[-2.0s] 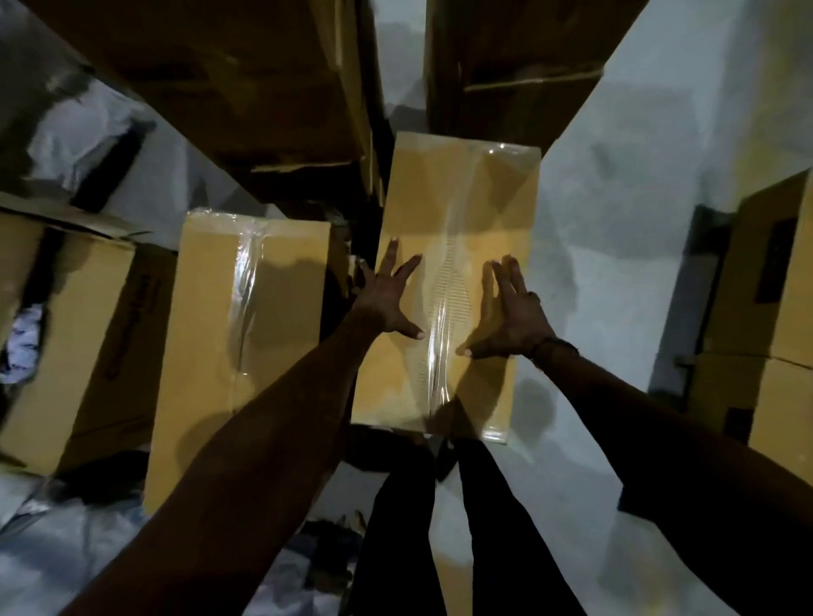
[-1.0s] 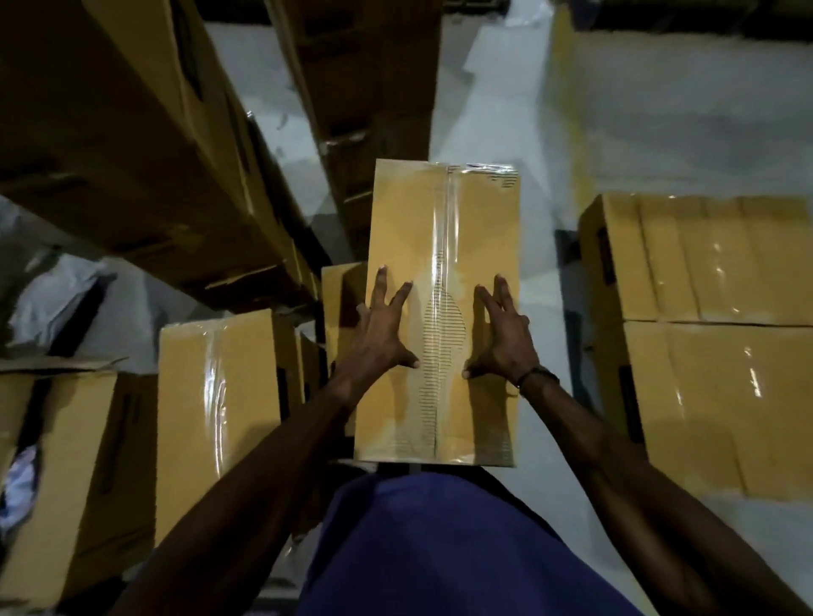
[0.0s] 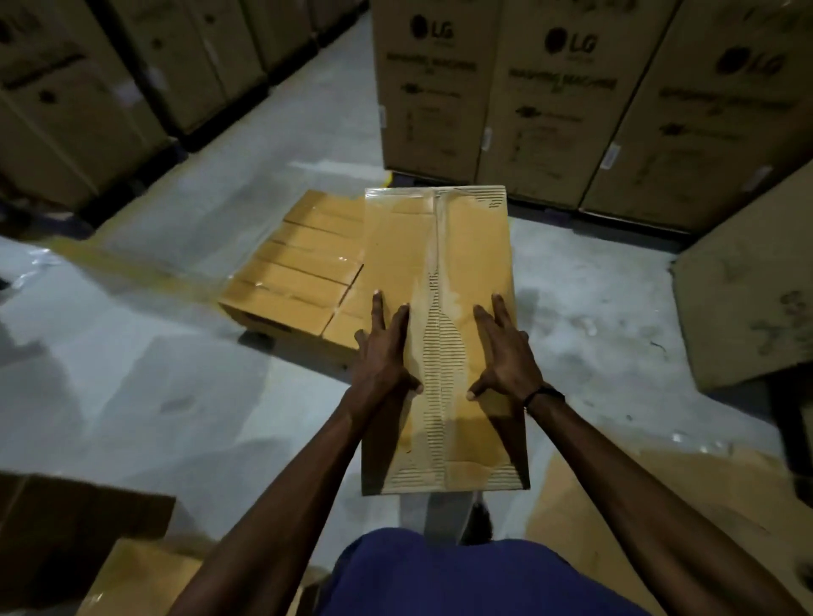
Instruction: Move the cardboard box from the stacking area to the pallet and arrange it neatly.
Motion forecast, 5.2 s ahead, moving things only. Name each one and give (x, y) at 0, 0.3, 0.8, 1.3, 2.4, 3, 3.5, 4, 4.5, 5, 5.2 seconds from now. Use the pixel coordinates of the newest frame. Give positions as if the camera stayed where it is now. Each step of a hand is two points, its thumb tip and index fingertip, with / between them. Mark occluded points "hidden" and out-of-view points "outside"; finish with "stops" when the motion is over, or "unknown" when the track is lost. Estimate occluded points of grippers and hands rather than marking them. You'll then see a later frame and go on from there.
cardboard box with torn tape strip: (441, 337) (542, 278) (620, 207) (632, 138) (524, 95) (462, 99) (436, 100) (405, 114) (388, 155) (376, 178) (375, 183)
left hand: (428, 392)/(407, 303) (527, 331)/(510, 249) (603, 242)/(594, 177) (620, 167)/(607, 115) (550, 102)/(508, 80) (490, 98)/(446, 86) (460, 102)/(417, 93) (422, 121)/(389, 114) (400, 159)/(373, 157) (386, 184)/(362, 183) (382, 190)/(358, 191)
right hand: (463, 401)/(480, 305) (555, 338)/(579, 256) (626, 255)/(652, 191) (641, 178)/(657, 124) (560, 99)/(524, 69) (499, 91)/(457, 67) (468, 94)/(429, 76) (431, 115)/(402, 101) (409, 155)/(386, 143) (396, 177)/(374, 167) (396, 179)/(373, 172)

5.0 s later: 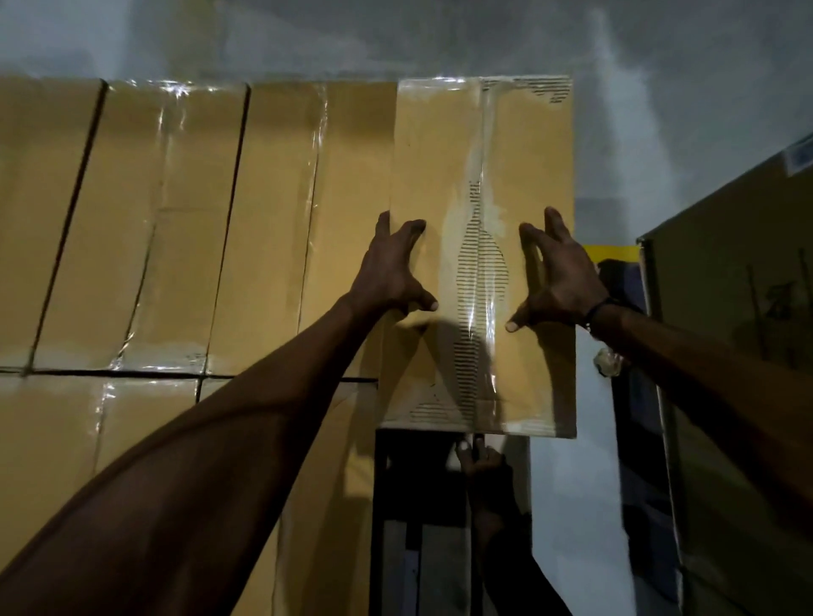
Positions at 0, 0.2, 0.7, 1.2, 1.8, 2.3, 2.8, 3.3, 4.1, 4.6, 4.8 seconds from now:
cardboard box with torn tape strip: (480, 254) (478, 258) (478, 261) (474, 249) (477, 232) (476, 228) (475, 223) (457, 225) stops
left hand: (440, 309)/(415, 221) (434, 298)/(403, 221) (429, 295)/(397, 234) (406, 396)/(389, 329) (402, 405)/(387, 340) (401, 387)/(389, 338) (393, 398)/(382, 347) outside/(135, 592) unknown
right hand: (501, 330)/(528, 223) (497, 330)/(517, 227) (490, 328)/(511, 237) (488, 396)/(513, 345) (488, 380)/(514, 333) (485, 370)/(514, 323) (484, 371)/(507, 326) outside/(581, 471) unknown

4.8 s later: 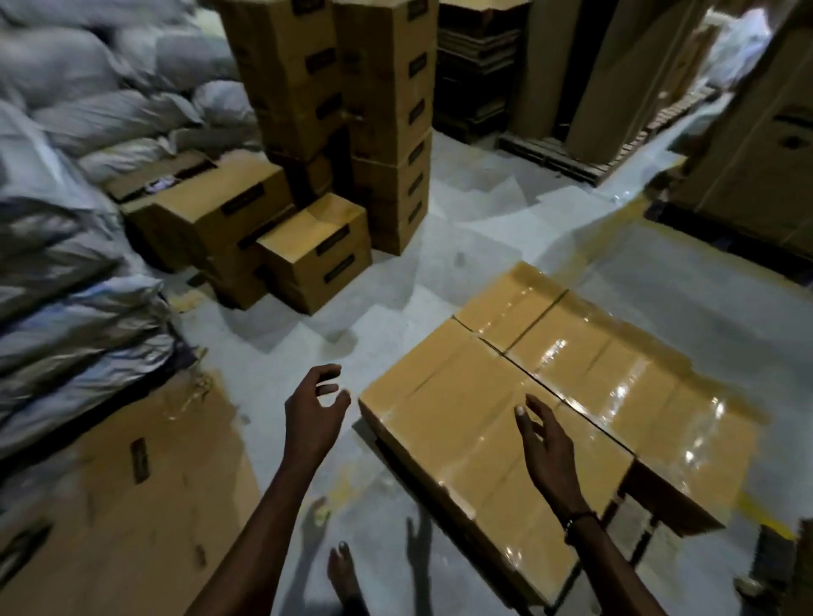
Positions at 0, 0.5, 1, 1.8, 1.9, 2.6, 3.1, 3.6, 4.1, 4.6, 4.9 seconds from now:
cardboard box with clear tape: (222, 203) (222, 203) (222, 203) (222, 203) (222, 203) (222, 203) (232, 196) (236, 200) (241, 179) (283, 182) (309, 205)
left hand: (346, 391)/(342, 369) (214, 300)/(208, 283) (165, 203)/(159, 187) (153, 144)/(148, 134) (156, 143)/(150, 132) (176, 167)/(189, 148) (192, 186)/(215, 171) (191, 189)/(216, 174) (193, 165)/(223, 146) (232, 159)/(266, 142) (261, 174)/(299, 160)
right hand: (520, 411)/(523, 395) (337, 277)/(349, 268) (260, 195)/(274, 192) (197, 137)/(221, 129) (189, 137)/(215, 126) (184, 147)/(221, 149) (197, 180)/(233, 176) (199, 191)/(234, 180) (194, 166)/(237, 156) (229, 170)/(273, 160) (250, 186)/(299, 181)

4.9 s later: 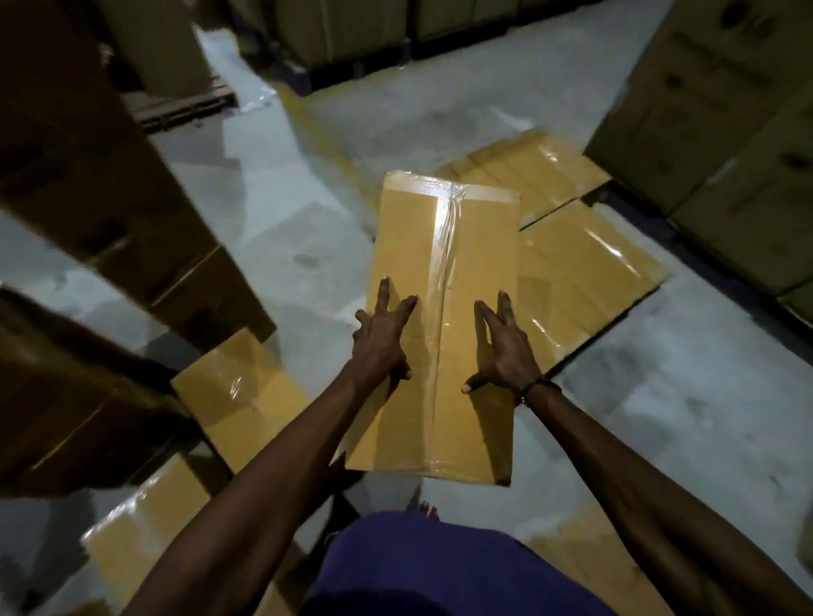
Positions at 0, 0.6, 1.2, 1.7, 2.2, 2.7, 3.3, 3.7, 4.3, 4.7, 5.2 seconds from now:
cardboard box with clear tape: (441, 328) (603, 266) (785, 294) outside outside outside (778, 160) (709, 186) (657, 213) (644, 222) (640, 223)
left hand: (409, 382)/(414, 300) (558, 283)/(597, 221) (732, 294)/(793, 247) outside outside outside (808, 177)/(766, 147) (728, 202)/(695, 179) (670, 229)/(645, 211) (656, 237)/(629, 221) (646, 243)/(626, 231)
right hand: (458, 394)/(482, 301) (595, 314)/(660, 255) (761, 328)/outside outside outside outside outside/(795, 133) (745, 197)/(716, 168) (688, 224)/(663, 198) (673, 234)/(648, 209) (668, 235)/(644, 212)

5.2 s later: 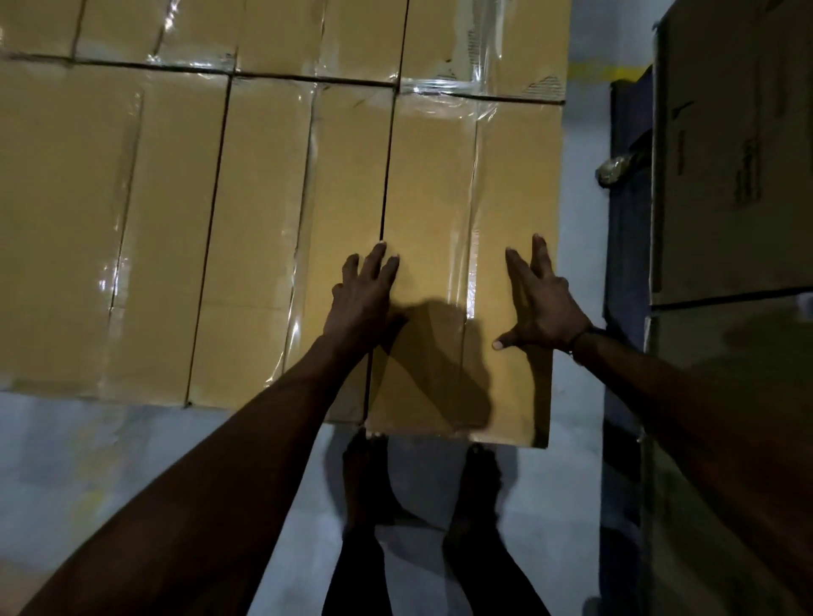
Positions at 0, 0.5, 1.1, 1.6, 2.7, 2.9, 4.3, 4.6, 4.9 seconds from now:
left hand: (406, 320)/(392, 255) (375, 455)/(365, 367) (364, 424)/(374, 367) (370, 454)/(361, 388) unknown
right hand: (489, 347)/(511, 247) (470, 457)/(503, 366) (468, 450)/(501, 376) (465, 458)/(498, 384) unknown

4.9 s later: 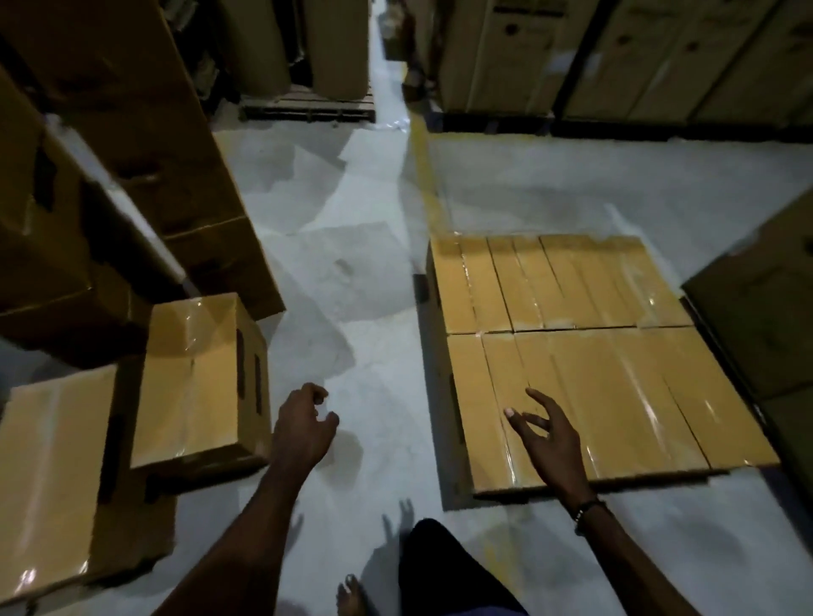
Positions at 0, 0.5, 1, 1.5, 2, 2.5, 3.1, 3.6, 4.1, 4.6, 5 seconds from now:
left hand: (334, 416)/(324, 397) (390, 310)/(386, 294) (392, 243)/(389, 233) (371, 218)/(372, 211) (401, 184)/(403, 183) (420, 140)/(425, 136) (421, 148)/(429, 141) (419, 187)/(430, 179) (426, 267)/(447, 256) (432, 318)/(458, 309) (441, 316)/(461, 314)
right hand: (510, 411)/(526, 388) (488, 338)/(506, 326) (467, 278)/(488, 272) (433, 233)/(454, 233) (460, 192)/(477, 192) (469, 177)/(486, 180) (439, 201)/(459, 209) (432, 250)/(455, 258) (436, 310)/(473, 310) (437, 346)/(468, 337) (445, 346)/(465, 335)

